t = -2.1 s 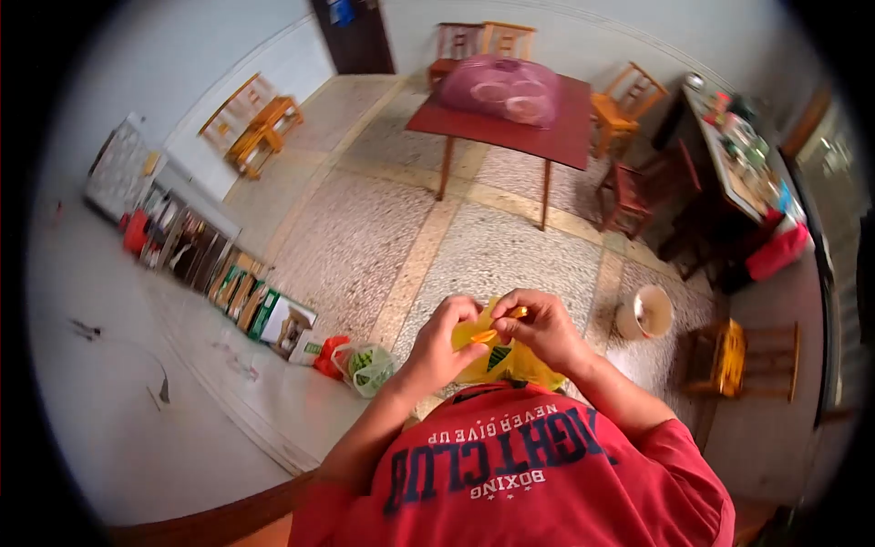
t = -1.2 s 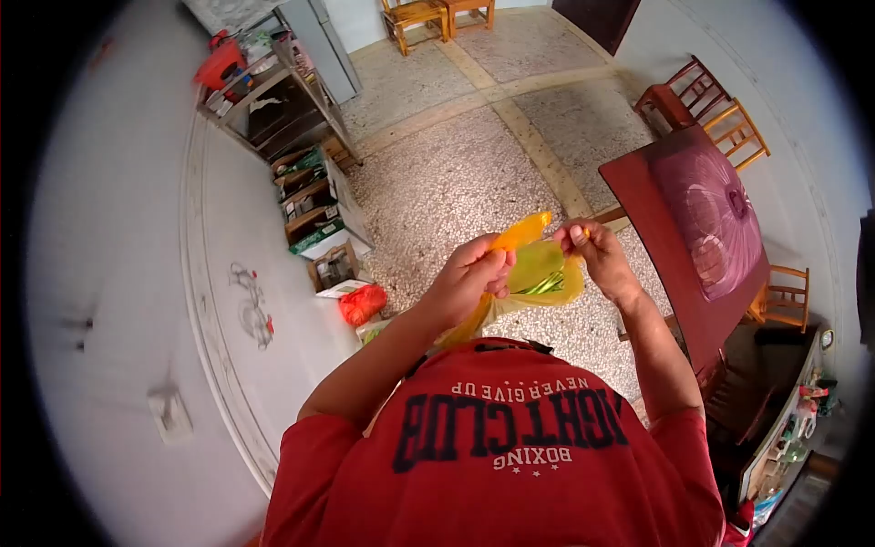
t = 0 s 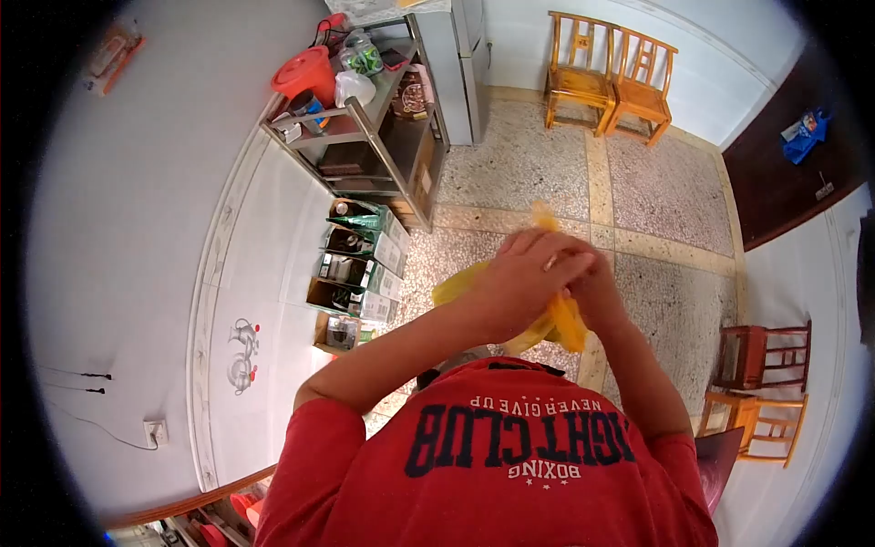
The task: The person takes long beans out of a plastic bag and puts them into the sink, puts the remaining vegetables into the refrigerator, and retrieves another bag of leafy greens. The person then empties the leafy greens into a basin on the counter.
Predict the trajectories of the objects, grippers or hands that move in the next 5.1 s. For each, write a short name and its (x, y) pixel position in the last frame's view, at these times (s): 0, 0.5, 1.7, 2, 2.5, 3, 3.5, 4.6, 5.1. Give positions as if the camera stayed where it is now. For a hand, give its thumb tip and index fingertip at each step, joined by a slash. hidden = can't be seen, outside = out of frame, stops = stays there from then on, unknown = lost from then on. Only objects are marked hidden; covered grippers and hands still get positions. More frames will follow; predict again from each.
yellow plastic bag of vegetables: (526, 312) (570, 196) (609, 5) (592, 24) (569, 19) (553, 30) (550, 35) (528, 26) (528, 15)
left hand: (553, 283)/(588, 260) (590, 164)/(597, 151) outside (567, 21)/(566, 24) (588, 17)/(582, 15) (571, 12)/(564, 14) (552, 8)/(549, 9) (536, 17)/(534, 15) (525, 14)/(521, 12)
right hand: (562, 255)/(551, 252) (582, 166)/(577, 171) (624, 2)/outside (613, 21)/(616, 18) (583, 12)/(588, 7) (573, 27)/(569, 28) (554, 30)/(556, 27) (540, 9)/(538, 5) (529, 6)/(527, 2)

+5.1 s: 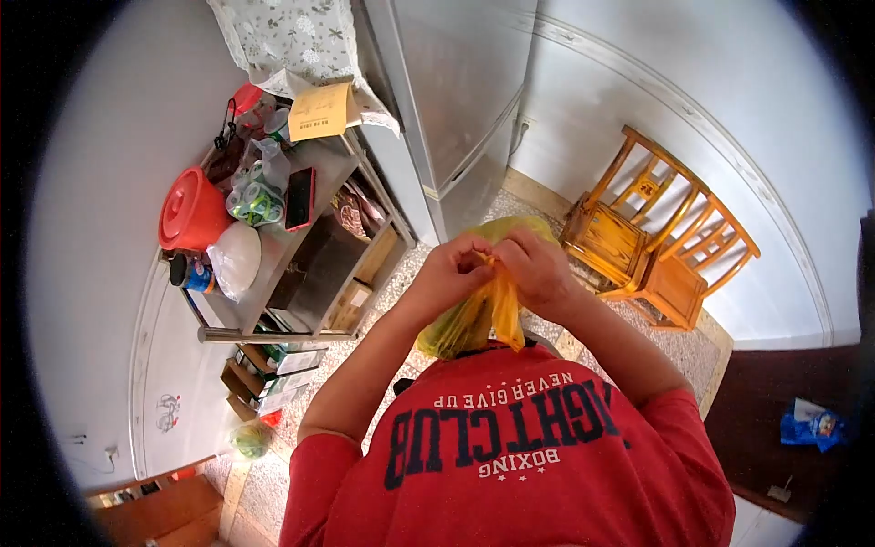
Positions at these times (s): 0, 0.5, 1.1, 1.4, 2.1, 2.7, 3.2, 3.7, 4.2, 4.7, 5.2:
yellow plastic bag of vegetables: (481, 294) (498, 242) (437, 254) (420, 262) (458, 194) (565, 58) (551, 34) outside outside outside outside
gray upper refrigerator door: (458, 79) (458, 79) (458, 79) (456, 44) (601, 42) (628, 51) (627, 9) stops
left hand: (489, 270)/(489, 255) (494, 255)/(482, 253) (445, 295)/(422, 299) (427, 298)/(405, 298) (463, 211)/(445, 196) (540, 46)/(535, 22) outside outside outside outside outside
right hand: (500, 268)/(500, 257) (522, 243)/(521, 234) (463, 183)/(463, 182) (456, 173)/(456, 168) (564, 183)/(555, 186) (623, 205)/(615, 209) (600, 73)/(566, 70) outside outside outside outside

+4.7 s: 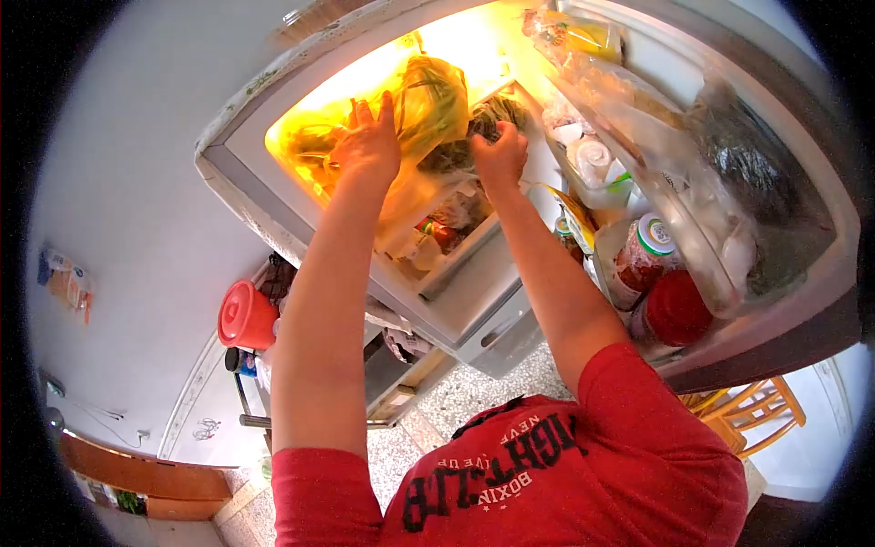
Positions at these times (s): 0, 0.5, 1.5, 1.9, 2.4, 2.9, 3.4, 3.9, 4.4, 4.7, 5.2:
yellow plastic bag of vegetables: (396, 116) (388, 120) (414, 208) (414, 208) (414, 208) (414, 208) hidden hidden hidden hidden hidden
gray upper refrigerator door: (697, 185) (697, 185) (697, 185) (697, 185) (669, 243) (478, 296) (440, 344) (399, 399) hidden hidden hidden
clear plastic bag of leafy greens: (481, 130) (479, 143) (508, 301) (503, 383) (453, 439) (419, 469) (379, 496) (335, 531) outside outside outside
left hand: (384, 131)/(386, 94) (403, 125)/(405, 82) (447, 353)/(457, 347) (419, 433)/(434, 441) (406, 477)/(423, 487) (383, 516)/(394, 523) (355, 537)/(363, 544) outside outside outside outside
right hand: (477, 130)/(499, 130) (474, 149)/(487, 151) (512, 311)/(502, 302) (516, 380)/(502, 378) (467, 422)/(468, 429) (425, 444)/(429, 444) (456, 387)/(467, 390) (377, 451)/(385, 447) (281, 542)/(285, 542) outside (209, 542)/(213, 544)

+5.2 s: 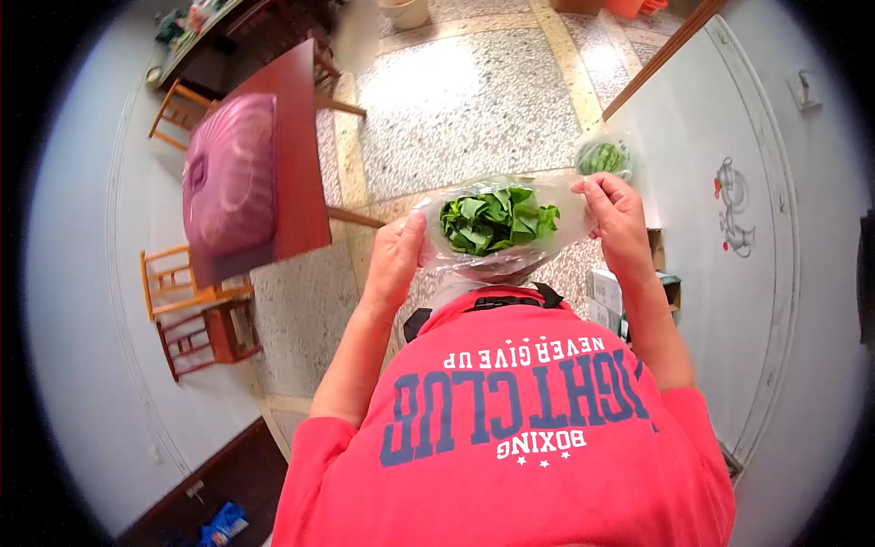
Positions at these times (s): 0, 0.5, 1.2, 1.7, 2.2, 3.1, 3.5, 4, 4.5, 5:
clear plastic bag of leafy greens: (496, 226) (553, 2) outside outside outside hidden hidden hidden hidden hidden
left hand: (416, 213)/(421, 249) outside/(481, 14) outside outside outside unknown
right hand: (589, 181)/(577, 192) (628, 2)/(617, 5) outside outside outside unknown

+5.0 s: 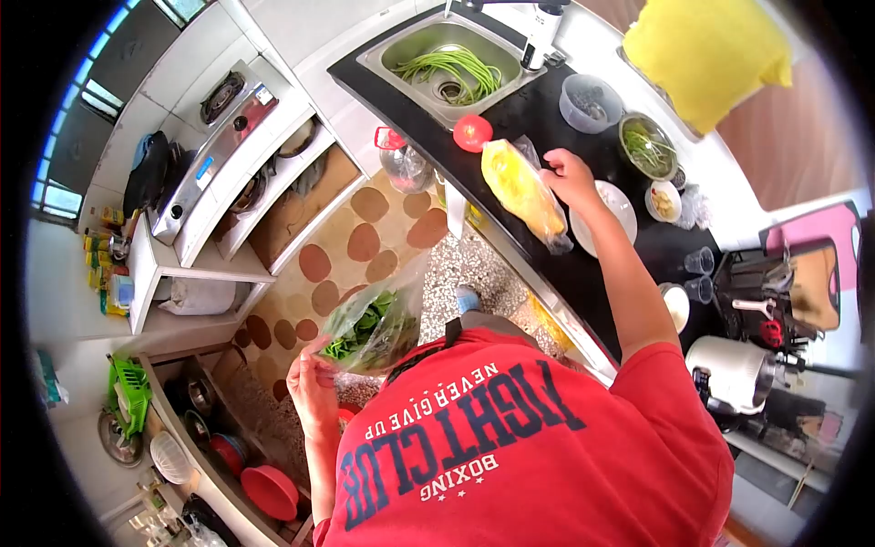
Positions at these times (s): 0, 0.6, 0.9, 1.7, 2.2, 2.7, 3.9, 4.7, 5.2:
clear plastic bag of leafy greens: (372, 325) (387, 265) (391, 252) (401, 254) (406, 252) (392, 266) (327, 426) (337, 512) (283, 517)
plastic-wrapped pumpkin piece: (524, 191) (527, 187) (553, 165) (560, 161) (566, 156) (566, 156) (566, 156) hidden hidden
red tomato: (472, 133) (472, 133) (472, 133) (472, 133) (472, 133) (475, 128) (424, 256) hidden hidden
left hand: (303, 353)/(325, 364) (316, 305)/(336, 307) (326, 284)/(346, 284) (333, 280)/(352, 275) (339, 279)/(357, 275) (331, 299)/(348, 290) (313, 467)/(317, 452) (345, 527)/(353, 520) (328, 520)/(328, 515)
right hand: (540, 172)/(547, 158) (518, 150)/(516, 134) (573, 133)/(579, 121) (585, 124)/(593, 122) (498, 131)/(497, 101) (483, 144)/(473, 111) (316, 363)/(324, 360) (292, 488)/(296, 488) (254, 496)/(254, 495)

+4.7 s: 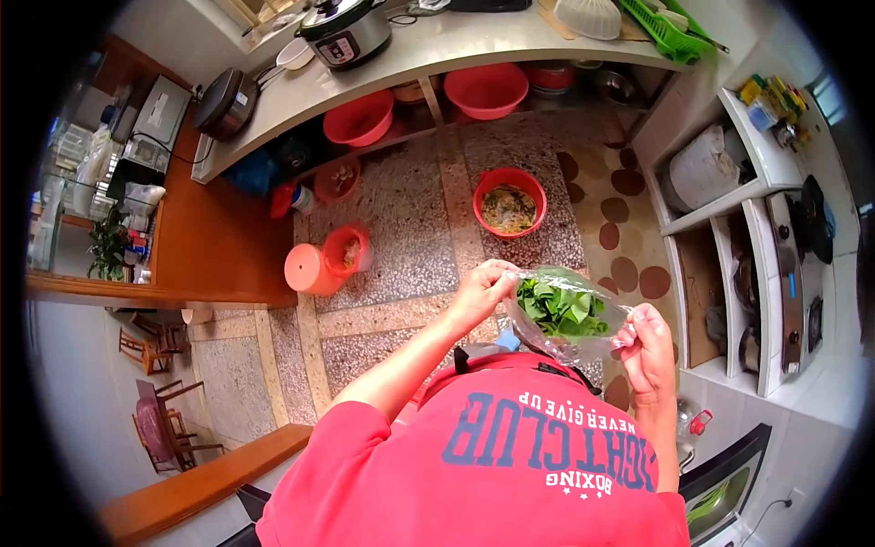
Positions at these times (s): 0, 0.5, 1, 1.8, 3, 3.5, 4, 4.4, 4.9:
clear plastic bag of leafy greens: (561, 310) (585, 214) (566, 151) (518, 89) (594, 56) (565, 24) outside outside (491, 5)
pink plastic basin: (485, 90) (485, 90) (485, 90) (493, 104) (512, 97) (483, 30) (473, 15) (462, 12) (462, 12)
left hand: (514, 276)/(515, 290) (507, 226)/(509, 224) (563, 202)/(533, 162) (469, 109)/(469, 118) (464, 118)/(467, 119) (446, 46)/(449, 46) (432, 32)/(438, 36) (465, 13)/(488, 24) (464, 11)/(490, 22)
right hand: (638, 310)/(637, 318) (637, 209)/(640, 216) (607, 134)/(609, 138) (557, 93)/(558, 98) (664, 23)/(668, 34) outside outside outside outside

